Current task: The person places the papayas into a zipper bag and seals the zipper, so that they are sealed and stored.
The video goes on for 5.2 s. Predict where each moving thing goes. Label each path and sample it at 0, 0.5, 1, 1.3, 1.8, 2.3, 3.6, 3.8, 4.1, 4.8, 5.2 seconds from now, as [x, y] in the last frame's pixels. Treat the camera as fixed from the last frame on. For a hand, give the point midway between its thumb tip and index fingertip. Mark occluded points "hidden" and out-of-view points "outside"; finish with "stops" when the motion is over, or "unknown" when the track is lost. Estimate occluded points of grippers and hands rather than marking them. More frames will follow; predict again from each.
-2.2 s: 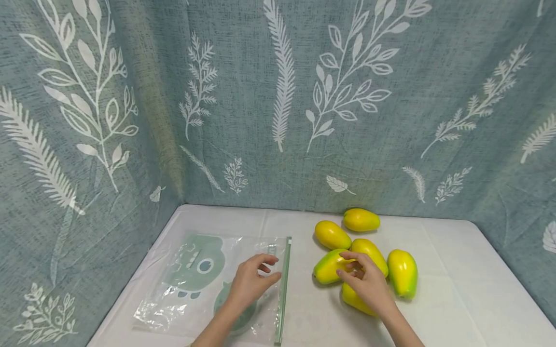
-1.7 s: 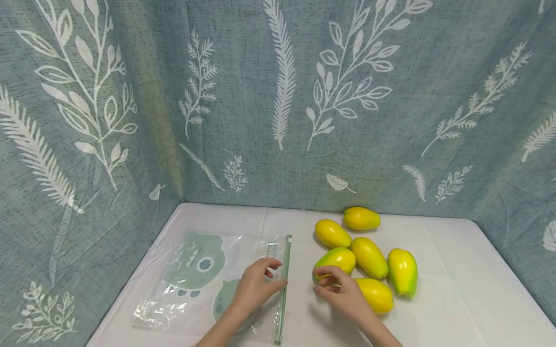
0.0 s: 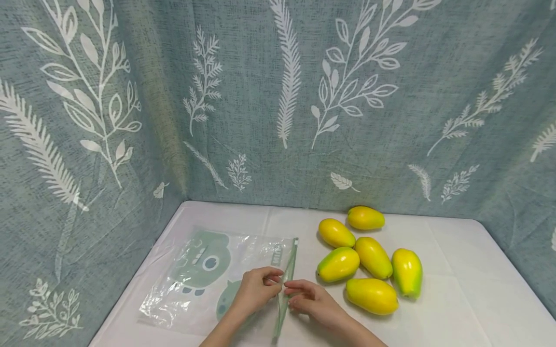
yellow-green papaya: [372, 296] [372, 296] [372, 296] [372, 296] [372, 296] [372, 296] [372, 295] [372, 295] [371, 295] [365, 293] [348, 282]
left hand: [271, 277] [267, 272] [265, 267] [260, 258] [257, 248] stops
right hand: [277, 288] [280, 275] [274, 279] [275, 281] [279, 278] [291, 273] [357, 284] [358, 287] [357, 291] [352, 289] [339, 277]

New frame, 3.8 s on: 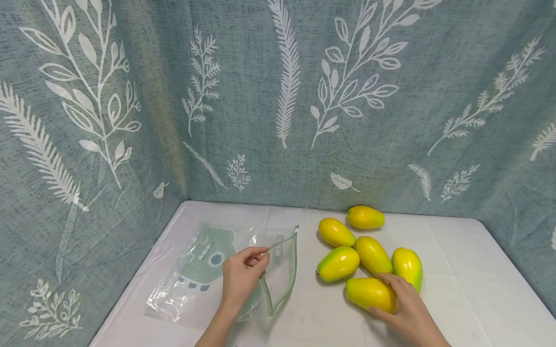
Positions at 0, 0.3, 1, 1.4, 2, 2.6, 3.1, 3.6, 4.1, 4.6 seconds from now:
yellow-green papaya: [372, 295] [371, 295] [365, 294] [347, 284] [327, 273] [303, 265] [243, 285] stops
left hand: [258, 251] [258, 250] [257, 249] [257, 248] [257, 247] [258, 246] [254, 243] [250, 240] stops
right hand: [357, 286] [357, 290] [352, 288] [338, 277] [319, 267] [300, 259] [299, 260] [317, 263] [330, 259] [332, 260]

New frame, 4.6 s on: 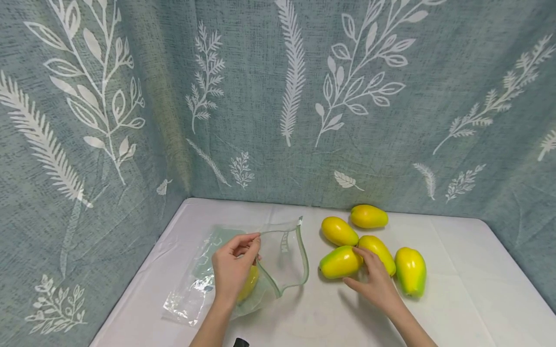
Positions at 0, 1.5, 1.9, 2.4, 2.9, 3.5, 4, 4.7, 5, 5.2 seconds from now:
yellow-green papaya: [246, 282] [246, 282] [246, 282] [246, 282] [246, 282] [246, 282] [246, 282] [240, 292] [234, 294] [232, 292]
yellow-green papaya: [341, 263] [342, 269] [342, 268] [341, 269] [335, 263] [323, 258] [310, 259] [262, 273] [256, 274] [252, 273]
left hand: [250, 236] [251, 239] [251, 239] [252, 240] [252, 240] [251, 239] [251, 239] [246, 232] [241, 228] [240, 224]
right hand: [335, 259] [339, 263] [337, 264] [337, 265] [331, 259] [320, 256] [307, 256] [304, 258] [322, 256] [339, 254]

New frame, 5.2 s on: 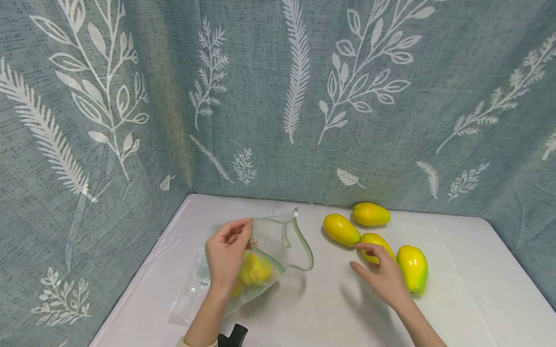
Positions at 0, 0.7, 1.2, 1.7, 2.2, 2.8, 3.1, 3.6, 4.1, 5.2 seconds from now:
yellow-green papaya: [235, 287] [230, 284] [226, 281] [225, 284] [226, 284] hidden hidden hidden hidden [216, 281]
yellow-green papaya: [255, 269] [249, 267] [245, 265] [245, 270] [244, 277] stops
yellow-green papaya: [378, 254] [378, 253] [377, 253] [375, 253] [373, 252] [373, 250] [373, 251] [372, 251] [371, 249] [340, 251]
left hand: [242, 221] [232, 215] [225, 213] [228, 218] [235, 226] [237, 229] stops
right hand: [340, 251] [366, 251] [369, 253] [364, 254] [363, 253] [367, 251] [367, 251] [366, 251] [367, 250] [340, 244]

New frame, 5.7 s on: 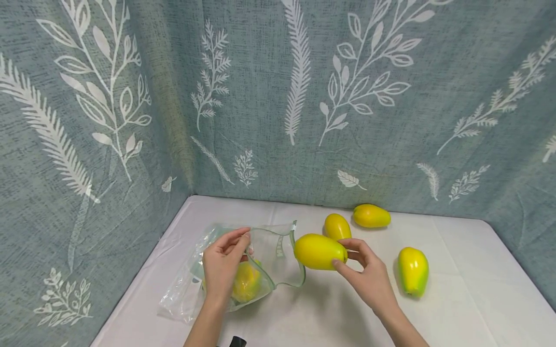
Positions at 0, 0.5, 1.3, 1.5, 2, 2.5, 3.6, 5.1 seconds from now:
yellow-green papaya: [321, 252] [289, 250] [270, 260] [269, 258] [270, 259] [271, 260] stops
left hand: [239, 230] [238, 227] [231, 218] [229, 217] [231, 218] [232, 219] stops
right hand: [323, 248] [295, 244] [314, 250] [325, 247] [332, 244] [335, 240] [332, 235] [334, 236]

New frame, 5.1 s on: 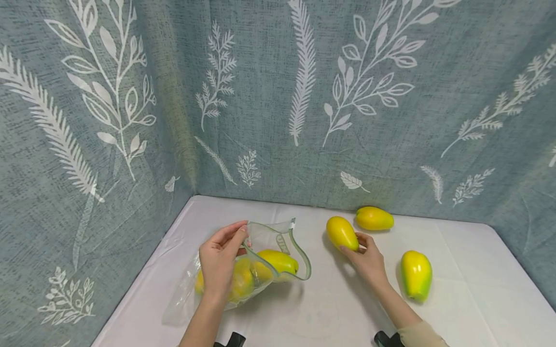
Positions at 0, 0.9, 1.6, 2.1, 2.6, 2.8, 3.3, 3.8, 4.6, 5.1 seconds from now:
yellow-green papaya: [342, 235] [337, 237] [318, 239] [304, 240] [292, 238] [279, 240] [242, 258] stops
left hand: [236, 223] [235, 222] [234, 219] [234, 215] [235, 208] [236, 209] [237, 211] [240, 213] [239, 215] [240, 217]
right hand: [336, 237] [334, 237] [319, 237] [304, 234] [293, 230] [288, 228] [301, 235] [326, 241] [358, 247] [381, 248]

